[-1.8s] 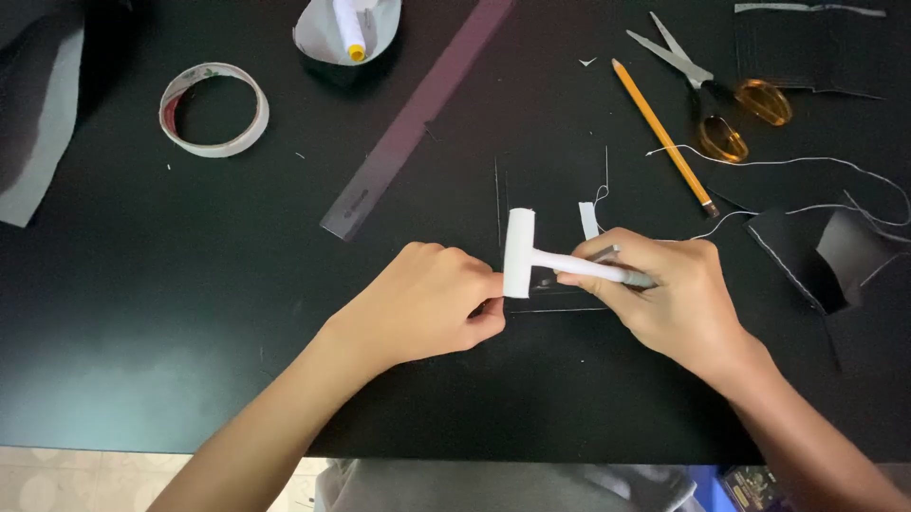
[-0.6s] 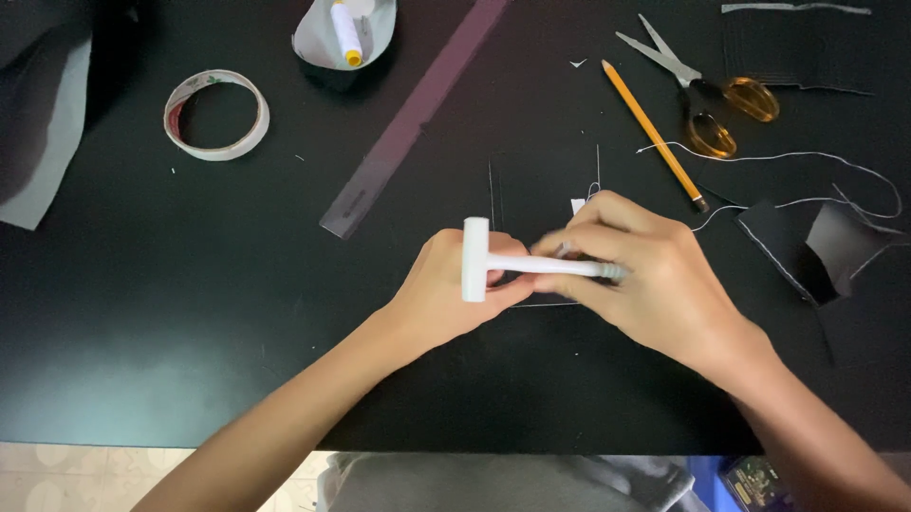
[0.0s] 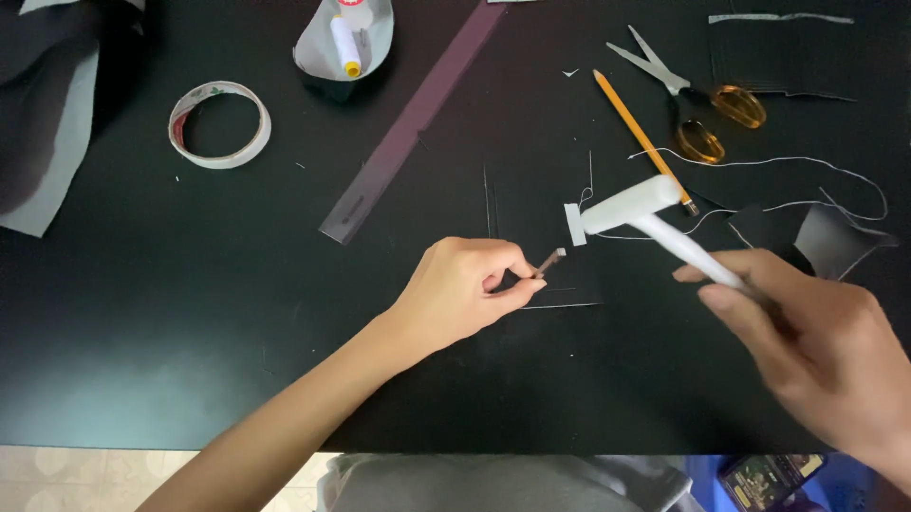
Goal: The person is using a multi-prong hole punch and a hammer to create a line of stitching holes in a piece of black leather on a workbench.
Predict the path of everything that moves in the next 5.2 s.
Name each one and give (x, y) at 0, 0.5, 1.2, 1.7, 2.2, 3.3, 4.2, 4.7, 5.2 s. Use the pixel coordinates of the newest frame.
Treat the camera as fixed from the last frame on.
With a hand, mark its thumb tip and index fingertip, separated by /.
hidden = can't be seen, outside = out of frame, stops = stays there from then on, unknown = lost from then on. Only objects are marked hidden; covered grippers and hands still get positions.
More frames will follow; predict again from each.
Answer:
white mallet: (662, 232) (621, 258) (645, 279) (623, 265) (668, 255) (638, 284) (560, 300) (601, 223) (599, 192)
metal multi-prong hole punch: (545, 266) (544, 267) (543, 276) (543, 271) (542, 280) (543, 270) (556, 272) (561, 264) (568, 253)
left hand: (538, 285)/(525, 285) (537, 287)/(526, 285) (538, 287)/(524, 289) (536, 288)/(524, 290) (536, 288)/(526, 292) (537, 288)/(526, 292) (477, 290)/(503, 299) (477, 290)/(495, 299) (478, 292)/(501, 303)
right hand: (712, 297)/(686, 275) (707, 322)/(683, 311) (775, 320)/(756, 289) (742, 317)/(747, 322) (678, 328)/(685, 366) (717, 341)/(735, 338) (547, 285)/(545, 275) (573, 252)/(574, 253) (577, 240)/(575, 246)

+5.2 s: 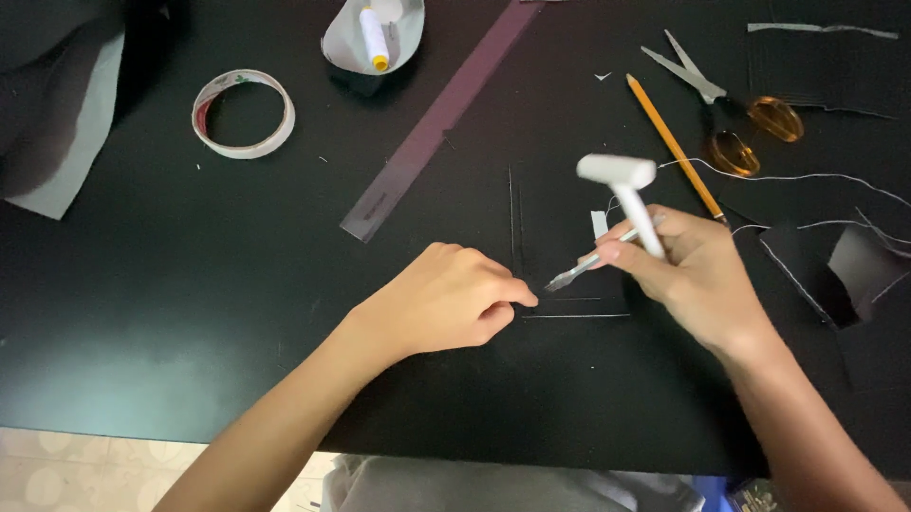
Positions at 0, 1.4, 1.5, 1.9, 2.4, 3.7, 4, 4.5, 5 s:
white mallet: (631, 199) (609, 220) (609, 220) (594, 235) (582, 247) (550, 253) (549, 254) (535, 257) (538, 259)
metal multi-prong hole punch: (594, 260) (589, 264) (589, 265) (584, 267) (586, 270) (577, 268) stops
left hand: (499, 296)/(522, 307) (490, 292)/(518, 299) (490, 294)/(518, 300) (489, 295)/(519, 299) (490, 287)/(526, 272) (496, 290)/(510, 296) (495, 290)/(510, 297) (497, 290)/(518, 292) (492, 291)/(507, 294)
right hand: (604, 248)/(602, 253) (592, 261)/(587, 260) (590, 261)/(587, 260) (582, 270)/(586, 265) (579, 279)/(589, 274) (567, 284)/(575, 270) (567, 286)/(578, 271) (561, 287)/(568, 275) (563, 289)/(568, 276)

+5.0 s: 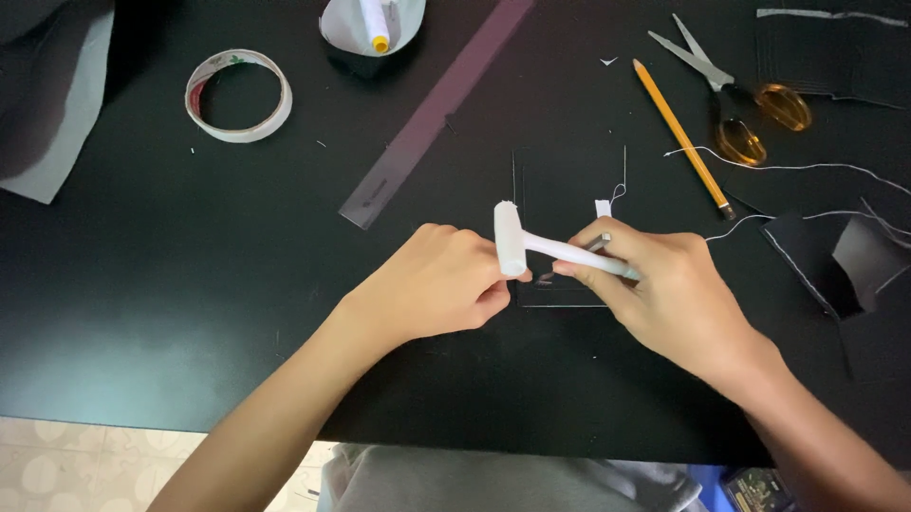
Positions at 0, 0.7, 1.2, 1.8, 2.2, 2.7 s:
white mallet: (542, 246) (538, 248) (567, 240) (536, 253) (540, 245) (568, 236)
left hand: (494, 279)/(509, 282) (511, 276)/(530, 270) (499, 279)/(515, 289) (552, 283)/(558, 256) (553, 278)/(541, 275) (559, 287)/(551, 270)
right hand: (567, 277)/(573, 264) (566, 278)/(566, 266) (575, 272)/(588, 261) (567, 278)/(567, 271) (559, 285)/(562, 236) (572, 266)/(592, 262)

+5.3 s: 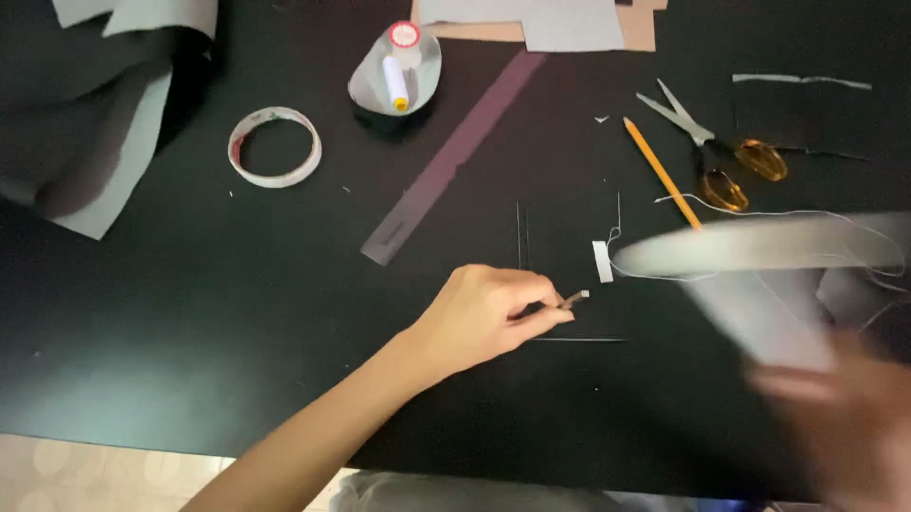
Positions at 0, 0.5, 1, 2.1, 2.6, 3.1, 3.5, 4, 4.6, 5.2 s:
white mallet: (754, 284) (644, 303) (637, 306) (567, 258) (550, 267) (671, 213) (697, 211) (638, 170) (669, 256) (660, 263)
metal multi-prong hole punch: (569, 302) (566, 305) (564, 299) (583, 297) (574, 300) (662, 267) (685, 259) (638, 221) (668, 305) (663, 308)
black leather rectangle with white label: (568, 265) (568, 265) (568, 265) (568, 265) (568, 265) (574, 270) (575, 279) (554, 303) stops
left hand: (566, 313)/(546, 314) (564, 317)/(540, 321) (565, 318)/(548, 319) (515, 315)/(500, 329) (510, 316)/(505, 335) (496, 311)/(518, 314) (522, 350)/(541, 349) (570, 388)/(595, 357) (553, 380)/(570, 348) (551, 378)/(568, 347)
right hand: (806, 385)/(827, 393) (837, 371)/(764, 377) (734, 379)/(736, 380) (564, 307)/(566, 296) (556, 308)/(561, 300) (638, 271)/(637, 268) (666, 259)/(658, 262) (615, 230)/(619, 229) (645, 314)/(644, 311) (640, 319)/(641, 314)

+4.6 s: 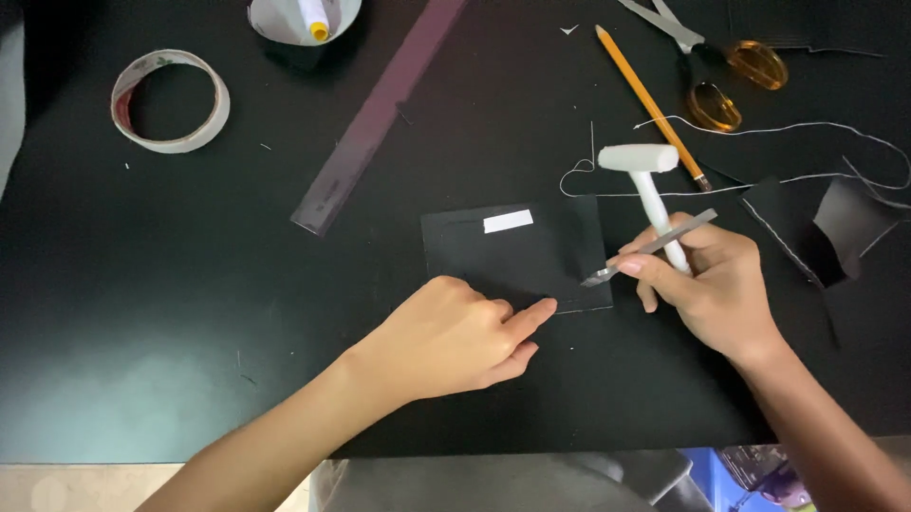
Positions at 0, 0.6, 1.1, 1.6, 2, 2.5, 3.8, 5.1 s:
white mallet: (649, 192) (639, 201) (632, 219) (635, 222) (630, 234) (616, 245) (604, 236) (613, 262)
metal multi-prong hole punch: (649, 249) (643, 253) (640, 265) (643, 268) (636, 276) (631, 281) (629, 274) (628, 283)
left hand: (526, 343)/(542, 306) (522, 341)/(540, 305) (523, 341)/(541, 305) (529, 348)/(542, 307) (531, 347)/(540, 307) (532, 349)/(542, 307) (574, 332)/(572, 347) (656, 294)/(623, 249)
right hand: (624, 262)/(622, 258) (618, 267)/(619, 262) (612, 279)/(619, 284) (610, 283)/(631, 299) (606, 290)/(614, 287) (598, 295)/(608, 287) (599, 293)/(607, 287) (606, 288)/(613, 288)

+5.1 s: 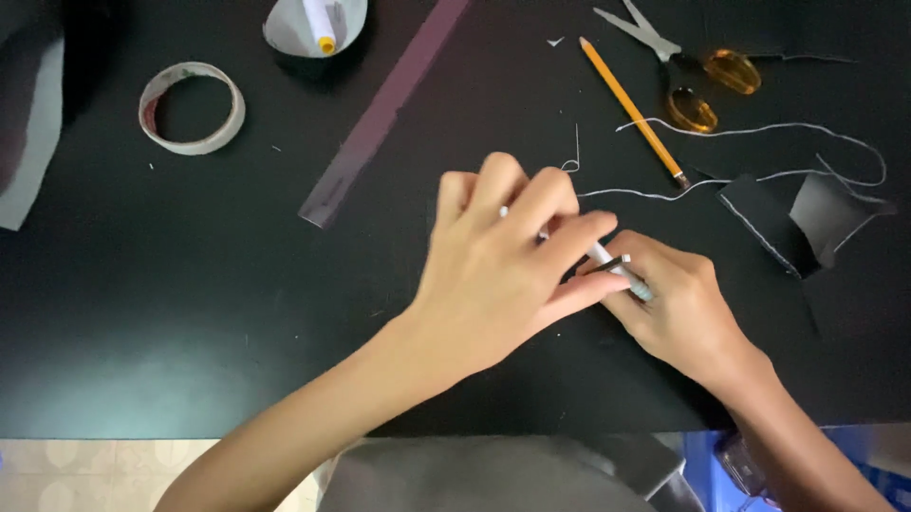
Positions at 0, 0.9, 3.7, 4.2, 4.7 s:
white mallet: (595, 252) (735, 204) hidden hidden (835, 270)
left hand: (628, 274)/(593, 228) (610, 279)/(589, 267) (594, 272)/(583, 272) (592, 279)/(582, 278) (590, 286)/(583, 279)
right hand: (589, 276)/(596, 276) (766, 260)/(723, 257) unknown

